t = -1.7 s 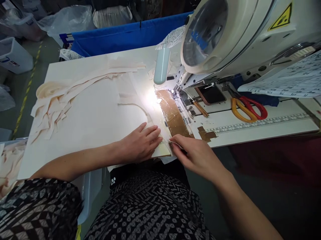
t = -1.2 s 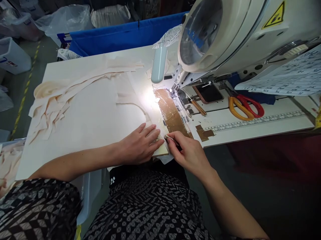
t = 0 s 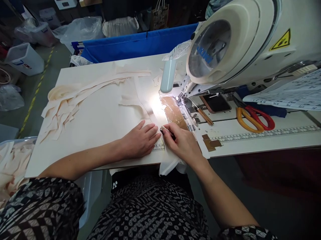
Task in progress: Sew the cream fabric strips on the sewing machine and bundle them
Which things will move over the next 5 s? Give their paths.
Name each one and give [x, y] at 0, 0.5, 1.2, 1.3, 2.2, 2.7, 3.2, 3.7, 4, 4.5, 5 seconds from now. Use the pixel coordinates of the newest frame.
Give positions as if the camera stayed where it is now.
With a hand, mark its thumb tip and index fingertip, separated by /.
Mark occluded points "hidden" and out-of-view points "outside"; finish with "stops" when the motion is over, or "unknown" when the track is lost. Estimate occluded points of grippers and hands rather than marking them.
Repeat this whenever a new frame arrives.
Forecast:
small black thread snips with taped tip: [168, 133] [172, 133] [170, 137] [170, 137] [176, 143] [187, 150] [180, 148] [184, 152] [177, 141] [174, 139] [180, 145]
left hand: [154, 144]/[158, 135] [154, 145]/[158, 134] [155, 147]/[161, 137] [155, 147]/[161, 137] [159, 152]/[165, 143] [159, 152]/[165, 143] [164, 158]/[169, 147] [163, 156]/[166, 142] [156, 143]/[164, 138] [160, 150]/[165, 141] [160, 154]/[167, 143]
right hand: [164, 130]/[163, 132] [168, 131]/[168, 134] [168, 135]/[165, 136] [167, 135]/[164, 136] [172, 140]/[170, 142] [185, 149]/[181, 149] [177, 146]/[173, 146] [180, 149]/[178, 152] [173, 140]/[171, 142] [171, 138]/[170, 141] [178, 143]/[176, 145]

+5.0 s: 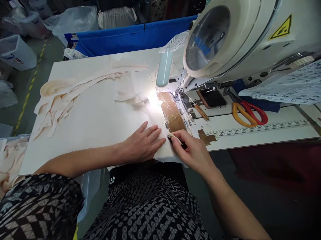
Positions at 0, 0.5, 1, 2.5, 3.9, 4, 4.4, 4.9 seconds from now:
small black thread snips with taped tip: [176, 140] [180, 147] [173, 133] [183, 149] [186, 145] [184, 144] [183, 149] [182, 143]
left hand: [157, 149]/[164, 139] [157, 149]/[163, 139] [152, 136]/[157, 131] [154, 145]/[164, 138] [156, 145]/[165, 139] [157, 146]/[166, 140] [163, 153]/[170, 145] [157, 143]/[164, 138]
right hand: [173, 138]/[171, 140] [176, 145]/[175, 150] [169, 132]/[167, 133] [180, 146]/[177, 150] [182, 144]/[180, 146] [180, 144]/[178, 145] [181, 149]/[179, 153] [179, 142]/[176, 143]

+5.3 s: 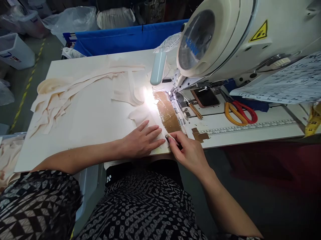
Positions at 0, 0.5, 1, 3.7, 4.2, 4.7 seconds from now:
small black thread snips with taped tip: [173, 140] [180, 147] [177, 144] hidden hidden [157, 135]
cream fabric piece: hidden hidden hidden [78, 83] [72, 90] [136, 138]
left hand: [154, 147]/[163, 140] [154, 146]/[163, 140] [154, 146]/[164, 141] [78, 81]/[72, 75] [71, 79]/[68, 76] [150, 154]/[148, 156]
right hand: [170, 138]/[168, 140] [175, 144]/[174, 149] [173, 143]/[171, 144] unknown

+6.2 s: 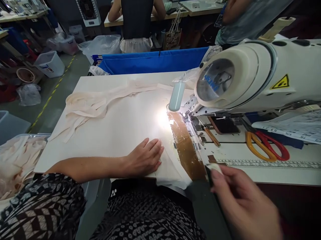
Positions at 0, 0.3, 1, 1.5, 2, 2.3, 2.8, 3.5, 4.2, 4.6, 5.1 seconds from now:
small black thread snips with taped tip: [213, 175] [167, 140] [165, 141] [171, 146] [167, 146] [174, 152] [169, 146] [171, 151] [177, 160] [175, 158] [185, 171]
left hand: [161, 161]/[163, 147] [161, 162]/[162, 146] [159, 159]/[161, 146] [159, 159]/[162, 146] [158, 159]/[162, 145] [158, 159]/[161, 146] [157, 159]/[163, 147] [157, 161]/[163, 149] [158, 162]/[162, 150] [158, 164]/[165, 153] [160, 168]/[165, 155]
right hand: [209, 168]/[209, 167] [163, 138]/[163, 141] [161, 140]/[161, 144] [168, 143]/[169, 146] [164, 144]/[164, 148] [169, 149]/[170, 154] [166, 144]/[167, 147] [167, 149]/[168, 152] [172, 158]/[174, 165] [171, 157]/[170, 158] [179, 168]/[181, 174]

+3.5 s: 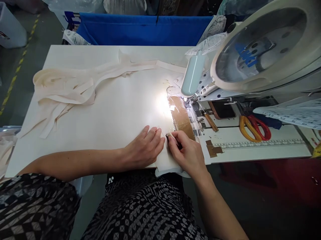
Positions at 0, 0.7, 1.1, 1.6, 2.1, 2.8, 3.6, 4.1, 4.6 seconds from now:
small black thread snips with taped tip: [173, 139] [179, 149] [176, 146] [187, 159] [181, 155] [189, 165] [180, 151] [189, 159] [184, 160]
cream fabric piece: [165, 157] [165, 156] [164, 158] [166, 156] [165, 154] [165, 153] [160, 143] stops
left hand: [158, 150]/[163, 138] [158, 151]/[162, 138] [158, 153]/[166, 142] [161, 157]/[165, 144] [162, 161]/[168, 148] [160, 160]/[167, 148] [163, 160]/[169, 150] [161, 160]/[168, 151] [163, 164]/[171, 154]
right hand: [169, 137]/[169, 140] [174, 147]/[175, 153] [173, 145]/[171, 146] [181, 156]/[182, 162] [178, 153]/[177, 156] [184, 163]/[182, 167] [175, 149]/[174, 152] [185, 157]/[185, 162] [181, 158]/[179, 162]

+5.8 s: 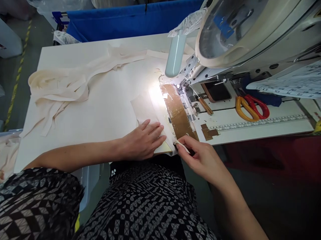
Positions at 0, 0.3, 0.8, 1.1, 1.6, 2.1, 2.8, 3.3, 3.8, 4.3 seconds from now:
small black thread snips with taped tip: [182, 146] [175, 136] [170, 134] [186, 134] [166, 125] [162, 125] [168, 131] [174, 138] [168, 133] [173, 138]
cream fabric piece: [151, 119] [150, 119] [148, 118] [143, 112] [146, 108] [144, 109] [143, 112] stops
left hand: [155, 148]/[164, 136] [156, 150]/[164, 138] [156, 150]/[163, 137] [151, 133]/[154, 123] [149, 140]/[154, 125] [150, 142]/[156, 125] [150, 146]/[159, 131] [150, 145]/[159, 132] [150, 143]/[159, 131] [156, 145]/[161, 136]
right hand: [177, 143]/[180, 151] [172, 135]/[172, 138] [167, 132]/[171, 139] [182, 132]/[182, 136] [162, 124]/[162, 128] [159, 123]/[161, 129] [164, 129]/[165, 134] [169, 136]/[174, 145] [164, 131]/[167, 137] [170, 137]/[171, 142]

